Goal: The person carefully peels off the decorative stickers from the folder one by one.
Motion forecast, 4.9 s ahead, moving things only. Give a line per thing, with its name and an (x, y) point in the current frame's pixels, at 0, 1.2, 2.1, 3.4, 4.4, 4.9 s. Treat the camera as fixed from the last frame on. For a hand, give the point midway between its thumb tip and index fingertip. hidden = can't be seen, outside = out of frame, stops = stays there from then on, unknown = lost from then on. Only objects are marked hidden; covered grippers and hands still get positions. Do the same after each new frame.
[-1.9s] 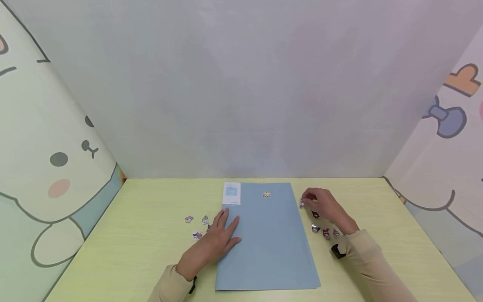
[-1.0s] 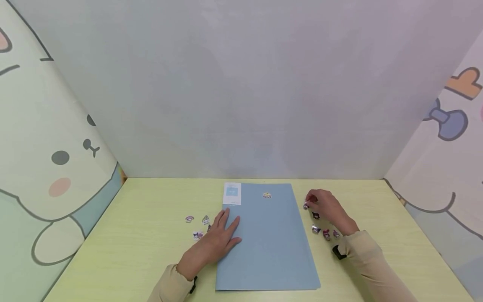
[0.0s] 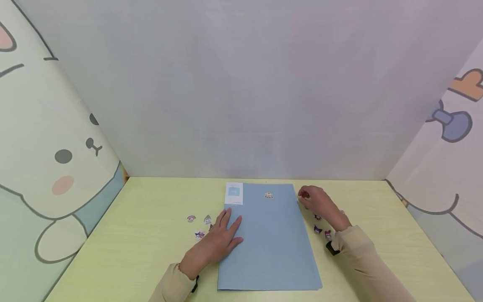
right hand: (301, 200) (285, 199) (275, 199) (270, 199) stops

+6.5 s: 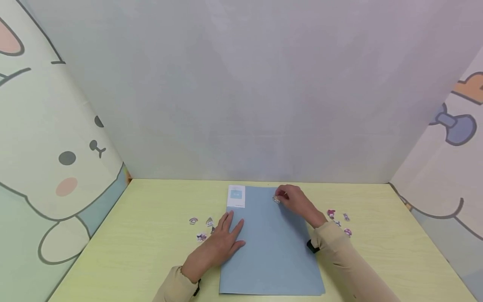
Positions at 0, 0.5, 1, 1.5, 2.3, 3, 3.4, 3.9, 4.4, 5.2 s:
pale yellow cartoon sticker: (276, 199) (281, 201) (286, 201) (291, 201) (304, 202) (316, 204) (321, 206) (320, 207) (321, 207) hidden
right hand: (278, 200) (283, 201) (287, 202) (293, 202) (307, 203) (320, 204) (324, 207) stops

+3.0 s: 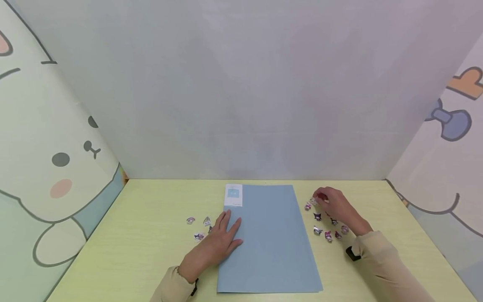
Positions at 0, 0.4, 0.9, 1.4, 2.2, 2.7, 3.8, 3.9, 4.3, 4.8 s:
right hand: (317, 201) (321, 205) (321, 206) (320, 205) (320, 208) (316, 216) (310, 245) (309, 246) (311, 248) (313, 244)

